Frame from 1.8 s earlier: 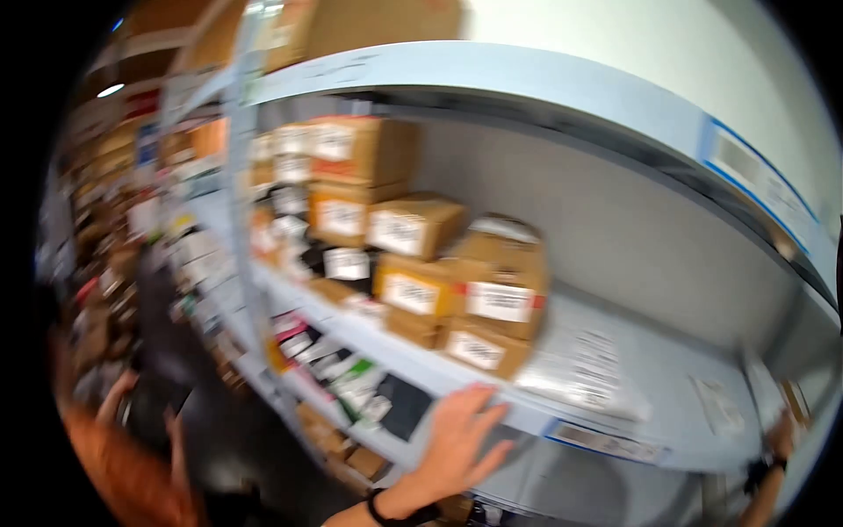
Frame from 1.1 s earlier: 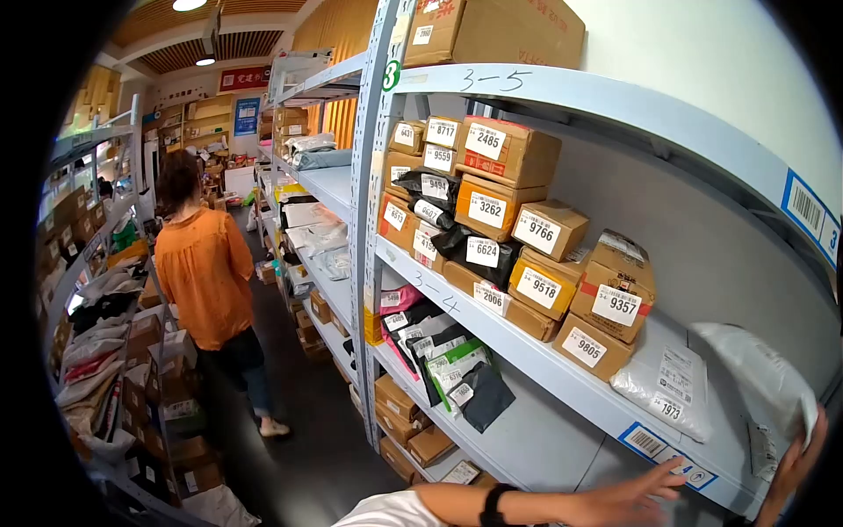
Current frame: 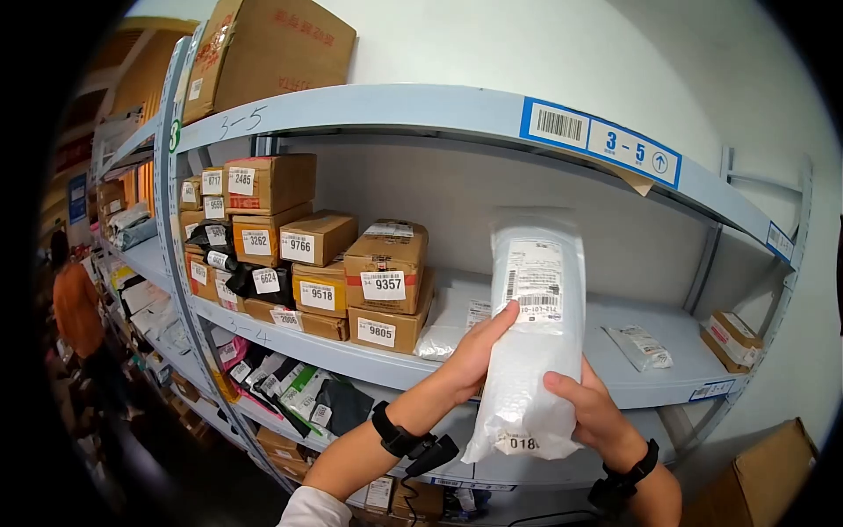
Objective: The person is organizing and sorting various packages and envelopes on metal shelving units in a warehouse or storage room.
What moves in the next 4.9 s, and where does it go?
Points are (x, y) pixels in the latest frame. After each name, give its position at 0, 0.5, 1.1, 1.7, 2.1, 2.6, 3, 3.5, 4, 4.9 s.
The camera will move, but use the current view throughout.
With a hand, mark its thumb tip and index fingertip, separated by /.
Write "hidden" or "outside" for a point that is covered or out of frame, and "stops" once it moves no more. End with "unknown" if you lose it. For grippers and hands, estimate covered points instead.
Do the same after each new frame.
long white padded mailer (0180): (533, 336) (541, 330) (539, 334) (556, 340) (563, 343) (517, 341) (509, 355) (543, 373) (480, 295) (524, 279)
left hand: (511, 298)/(536, 312) (459, 369)/(470, 377) (435, 369)/(458, 380) (447, 368)/(469, 377) (455, 370)/(476, 378) (459, 377)/(467, 367) (484, 402)/(501, 352) (505, 443)/(531, 414) (430, 342)/(448, 300) (480, 366)/(472, 331)
right hand: (544, 372)/(540, 338) (546, 344)/(544, 321) (537, 364)/(537, 344) (528, 412)/(540, 408) (543, 423)/(558, 419) (536, 409)/(530, 403) (569, 411)/(569, 398) (576, 395)/(558, 376) (501, 295)/(492, 288) (570, 286)/(567, 263)

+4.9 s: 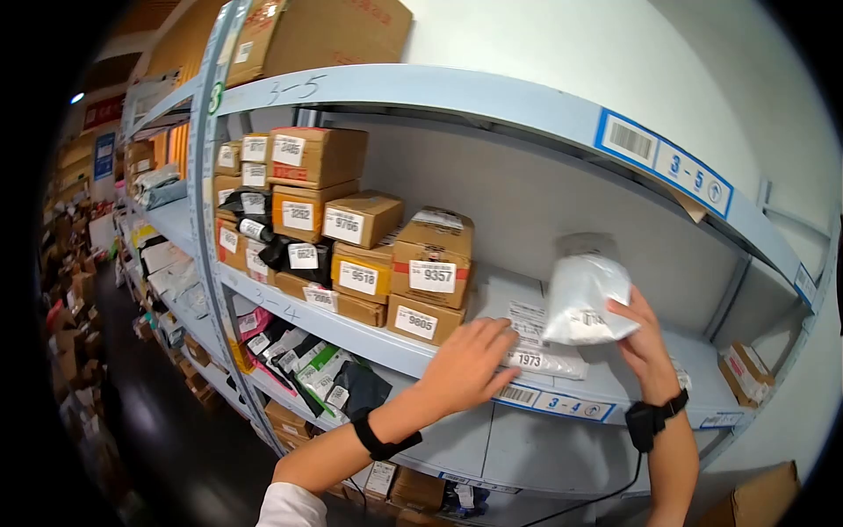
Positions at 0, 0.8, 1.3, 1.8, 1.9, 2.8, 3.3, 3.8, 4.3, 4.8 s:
long white padded mailer (0180): (587, 292) (619, 295) (566, 237) (613, 336) (609, 340) (597, 350) stops
small white plastic packet (1777): (681, 375) (681, 375) (681, 375) (681, 375) (681, 375) (661, 368) (616, 303) (515, 317) (506, 319) (506, 319)
left hand: (523, 371)/(521, 335) (529, 369)/(528, 339) (525, 368)/(523, 339) (529, 371)/(526, 339) (528, 370)/(526, 339) (529, 370)/(528, 341) (525, 370)/(520, 338) (481, 346)/(494, 319) (477, 374)/(481, 345) (473, 376)/(467, 354)
right hand: (619, 304)/(617, 280) (634, 286)/(630, 266) (602, 239)/(601, 219) (630, 343)/(627, 328) (630, 351)/(632, 338) (656, 372)/(673, 355) (618, 288)/(620, 279) (524, 309)/(537, 297) (674, 317)/(677, 318) (762, 367)/(767, 376)

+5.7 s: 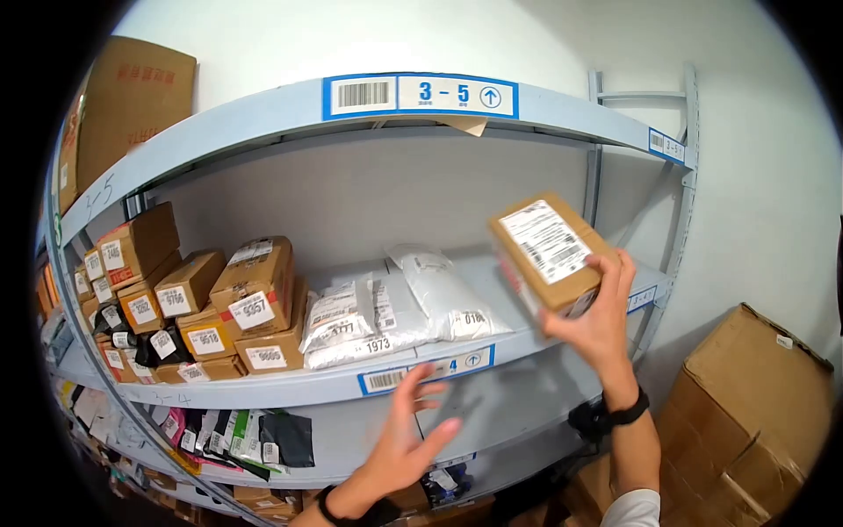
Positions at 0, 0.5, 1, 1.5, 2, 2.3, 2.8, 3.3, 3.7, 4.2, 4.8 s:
taped cardboard box (8108): (551, 257) (397, 330) (248, 250) (161, 235) (156, 253) (175, 225) (209, 209) (233, 200) (252, 198) (217, 207) (174, 277)
narrow cardboard box (9766): (190, 283) (190, 283) (190, 283) (190, 283) (190, 283) (190, 283) (196, 272) (202, 272) (211, 265) (177, 247) (87, 323)
left hand: (467, 410)/(439, 350) (361, 346)/(415, 346) (212, 306)/(237, 274) (165, 344)/(157, 322) (164, 340)/(151, 315) (172, 310)/(164, 268) (184, 309)/(195, 286) (203, 308)/(203, 271) (213, 298)/(218, 260) (168, 289)/(160, 248) unknown
right hand: (542, 319)/(589, 259) (467, 411)/(443, 373) (331, 309)/(297, 214) (202, 267)/(183, 193) (200, 273)/(174, 200) (223, 249)/(212, 172) (246, 246)/(256, 159) (269, 241)/(282, 155) (282, 241)/(304, 159) (260, 237)/(259, 157) (208, 300)/(186, 236)

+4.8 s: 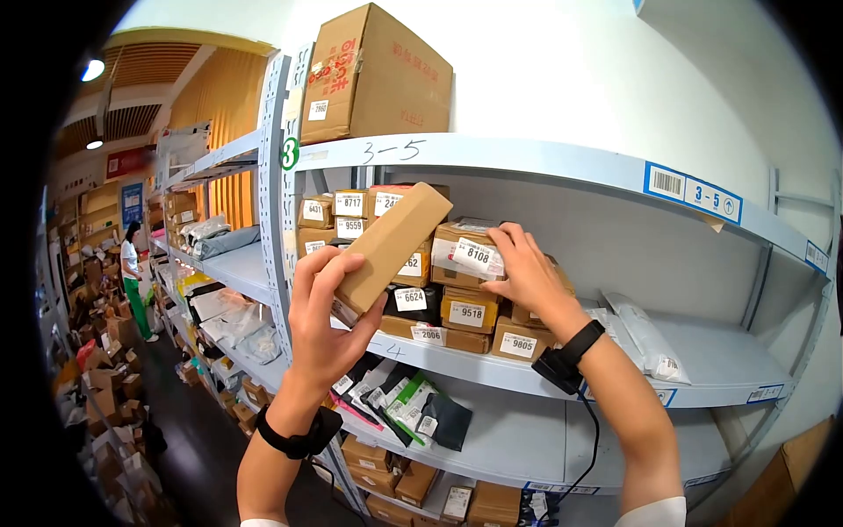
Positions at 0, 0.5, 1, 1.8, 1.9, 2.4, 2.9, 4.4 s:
narrow cardboard box (9766): (385, 253) (377, 245) (428, 241) (459, 210) stops
left hand: (374, 293)/(358, 252) (356, 294)/(332, 251) (418, 275)/(414, 228) (415, 253)/(426, 202) (405, 263)/(426, 217) (439, 331)/(440, 290) outside outside
right hand: (490, 284)/(492, 228) (552, 268)/(553, 270) (547, 260)/(560, 251) (477, 237)/(489, 202) (474, 233)/(490, 201) (476, 320)/(486, 280) outside outside

